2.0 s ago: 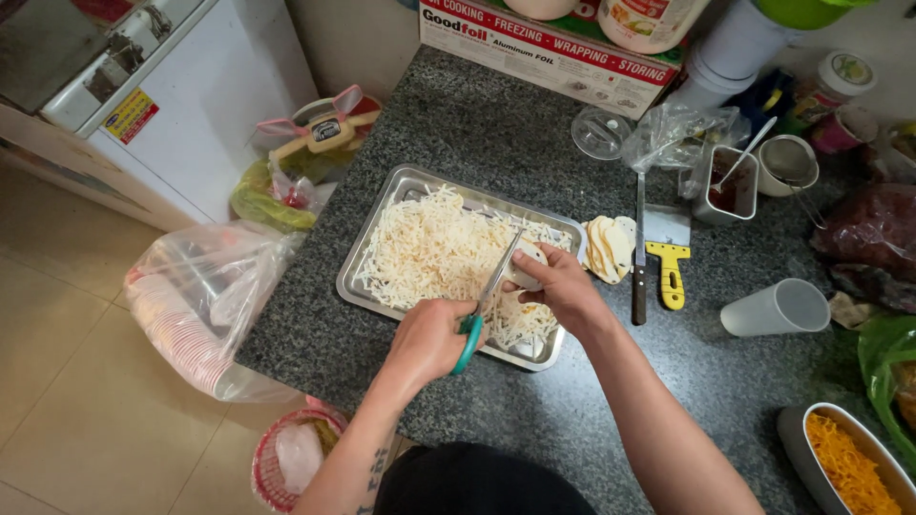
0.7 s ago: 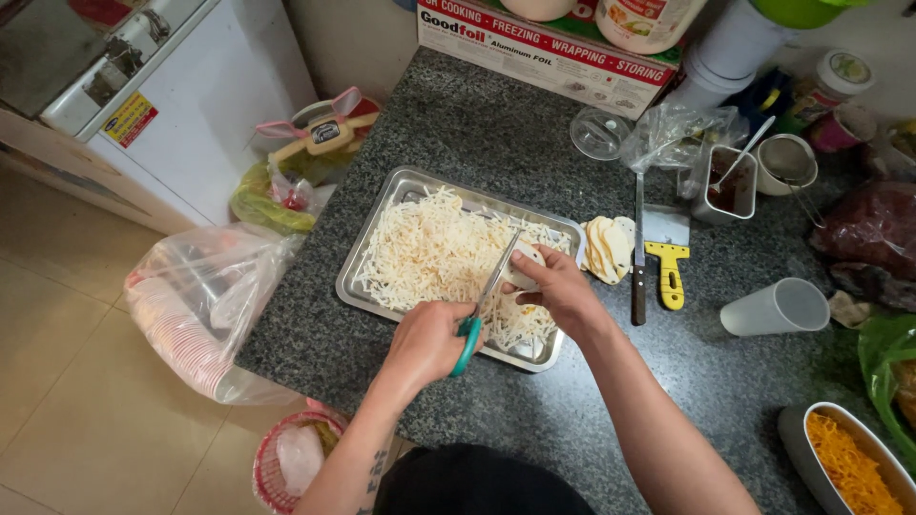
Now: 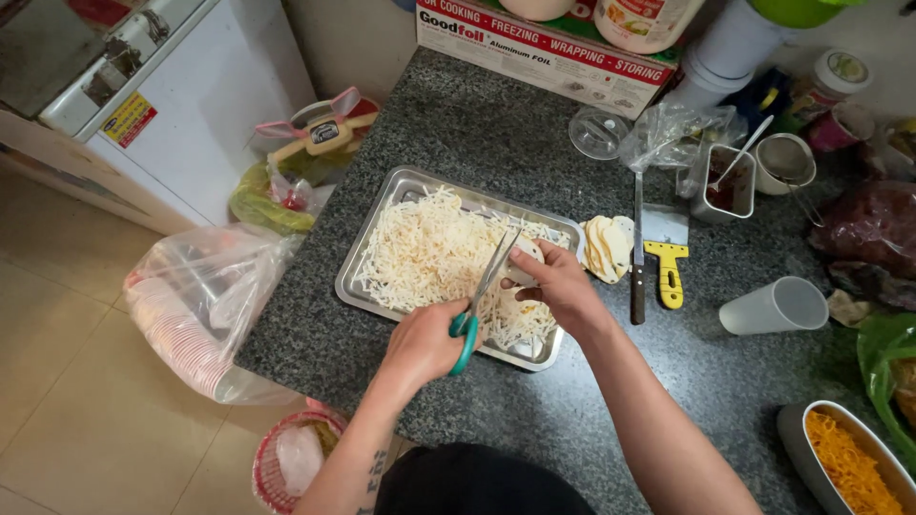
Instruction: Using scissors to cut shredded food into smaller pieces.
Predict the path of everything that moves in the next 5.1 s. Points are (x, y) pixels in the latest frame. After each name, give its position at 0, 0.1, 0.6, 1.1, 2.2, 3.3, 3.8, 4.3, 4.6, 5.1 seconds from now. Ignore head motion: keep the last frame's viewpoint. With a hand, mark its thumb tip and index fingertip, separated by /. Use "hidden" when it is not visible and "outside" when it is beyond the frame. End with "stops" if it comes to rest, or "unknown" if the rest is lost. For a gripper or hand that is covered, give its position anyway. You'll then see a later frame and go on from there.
left hand: (482, 336)/(473, 322) (484, 337)/(473, 332) (483, 338)/(471, 341) (480, 330)/(473, 316) (485, 336)/(471, 339) (484, 336)/(476, 319) (486, 339)/(471, 337) (486, 336)/(466, 344) (483, 329)/(470, 327) (485, 336)/(476, 320)

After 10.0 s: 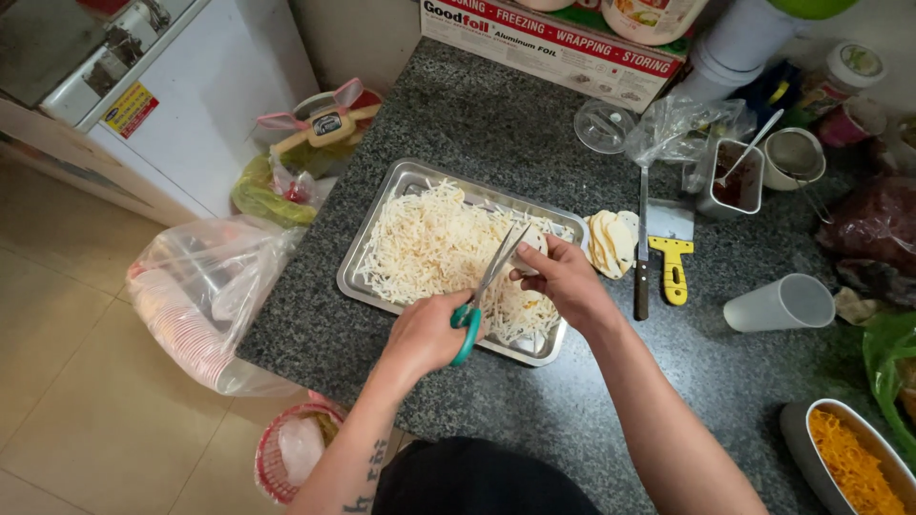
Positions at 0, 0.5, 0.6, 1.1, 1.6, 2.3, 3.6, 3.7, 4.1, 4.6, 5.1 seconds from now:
left hand: (487, 329)/(476, 305) (490, 332)/(481, 313) (489, 333)/(479, 320) (488, 336)/(478, 338) (481, 327)/(475, 317) (490, 332)/(475, 330) (491, 331)/(480, 314) (492, 330)/(480, 316) (489, 334)/(485, 320) (488, 321)/(478, 316) (493, 331)/(483, 310)

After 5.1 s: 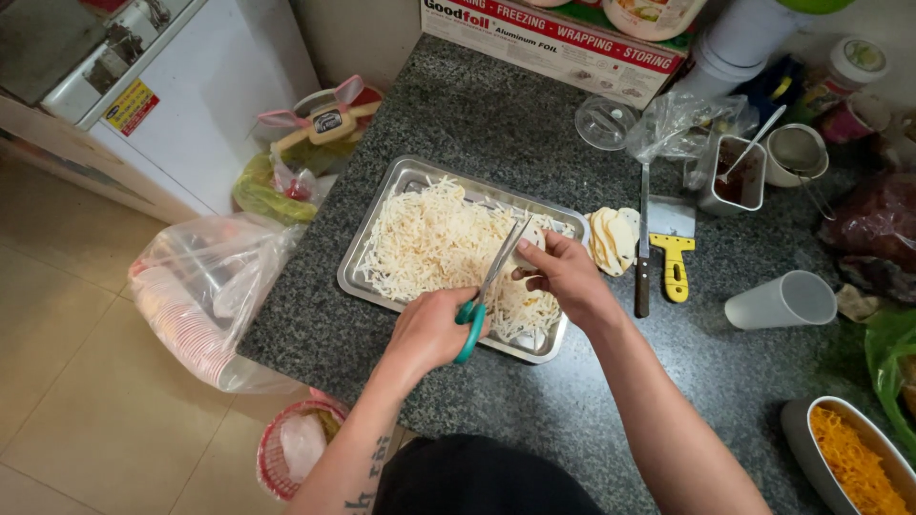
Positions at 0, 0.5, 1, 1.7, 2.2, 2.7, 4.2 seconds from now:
left hand: (493, 328)/(483, 308) (488, 329)/(481, 322) stops

